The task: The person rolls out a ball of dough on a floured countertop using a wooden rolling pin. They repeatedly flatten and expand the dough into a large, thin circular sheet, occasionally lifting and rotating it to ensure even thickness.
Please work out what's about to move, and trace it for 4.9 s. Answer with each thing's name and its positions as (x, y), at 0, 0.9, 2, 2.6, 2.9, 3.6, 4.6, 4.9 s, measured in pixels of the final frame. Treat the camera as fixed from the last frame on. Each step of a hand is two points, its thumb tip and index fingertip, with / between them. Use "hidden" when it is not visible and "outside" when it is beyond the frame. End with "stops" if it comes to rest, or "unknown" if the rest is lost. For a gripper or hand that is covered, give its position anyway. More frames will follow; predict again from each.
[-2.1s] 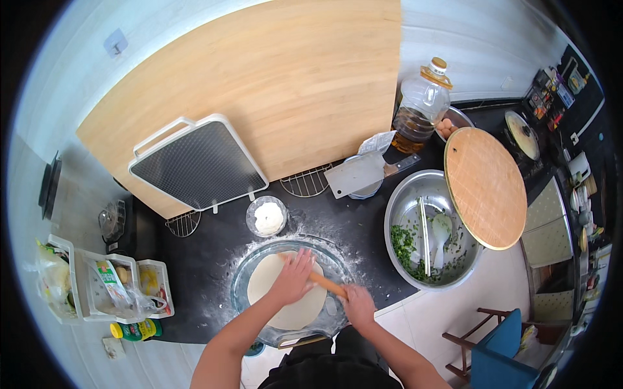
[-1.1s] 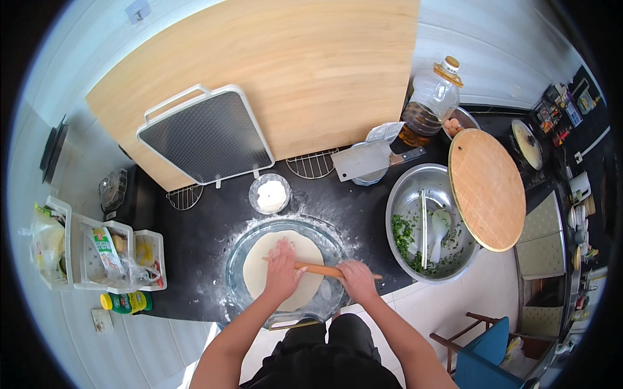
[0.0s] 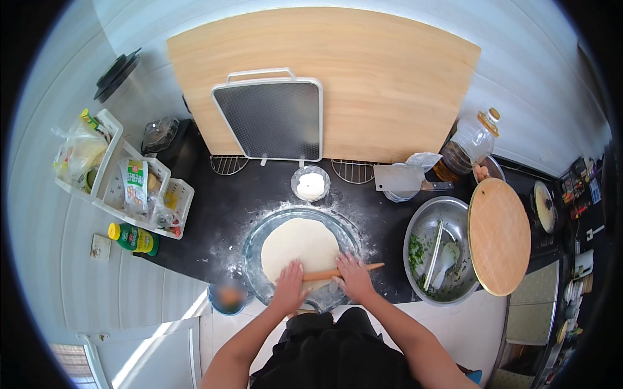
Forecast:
wooden rolling pin: (328, 274) (317, 282) (287, 282) (285, 279) (286, 257) (290, 252) (282, 246) (288, 259)
left hand: (310, 292)/(300, 267) (290, 297)/(282, 274) (266, 295)/(259, 270) (269, 288)/(255, 264) (269, 273)/(254, 250) (278, 269)/(267, 244) (270, 255)/(267, 237) (279, 261)/(281, 249)
right hand: (335, 281)/(338, 261) (335, 291)/(334, 280) (316, 297)/(310, 288) (309, 283)/(303, 272) (298, 261)/(298, 241) (299, 251)/(301, 230) (314, 263)/(312, 249) (313, 275)/(313, 262)

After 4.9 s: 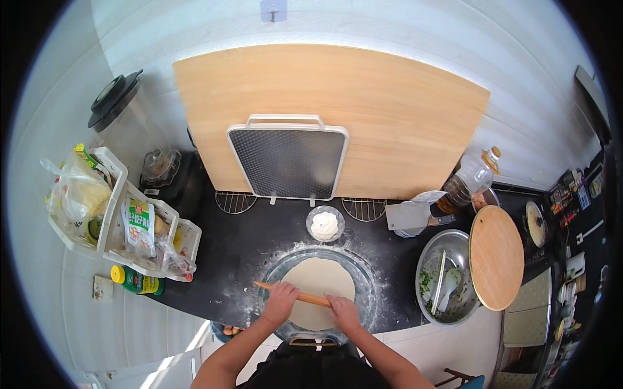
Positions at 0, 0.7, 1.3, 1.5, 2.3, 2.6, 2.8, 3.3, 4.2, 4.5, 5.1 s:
wooden rolling pin: (304, 297) (356, 289) (355, 290) (361, 289) (235, 312) (226, 321) (229, 320) (221, 327) (221, 329) (221, 324) (221, 322)
left hand: (295, 299)/(297, 288) (284, 314)/(276, 293) (303, 317)/(300, 295) (309, 314)/(307, 298) (251, 310)/(261, 314) (241, 316)/(250, 320) (244, 315)/(252, 319) (237, 323)/(244, 326) (237, 325)/(244, 326) (239, 321)/(246, 325) (239, 321)/(247, 322)
right hand: (329, 309)/(328, 297) (356, 309)/(365, 302) (358, 314)/(366, 304) (362, 314)/(369, 307) (331, 241)/(329, 239) (339, 247)/(336, 243) (332, 237)/(328, 228) (318, 239)/(318, 236) (323, 313)/(317, 293) (287, 294)/(284, 273) (289, 294)/(284, 275)

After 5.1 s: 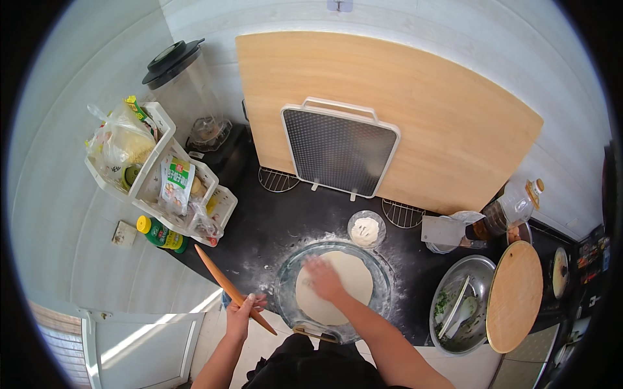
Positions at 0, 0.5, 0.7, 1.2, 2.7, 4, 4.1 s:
wooden rolling pin: (233, 292) (240, 295) (238, 294) (238, 299) (264, 290) (351, 303) (351, 303)
round sheet of dough: (334, 287) (334, 287) (334, 287) (334, 287) (334, 287) (346, 284) (347, 284)
left hand: (251, 295)/(258, 298) (257, 296)/(263, 302) (256, 297)/(263, 300) (254, 300)/(261, 302) (281, 295)/(279, 295) (343, 287)/(345, 282) (343, 286)/(345, 281)
right hand: (308, 282)/(308, 262) (346, 316)/(354, 294) (339, 282)/(349, 260) (331, 334)/(321, 317) (297, 305)/(292, 289) (355, 315)/(357, 311) (357, 314)/(358, 310)

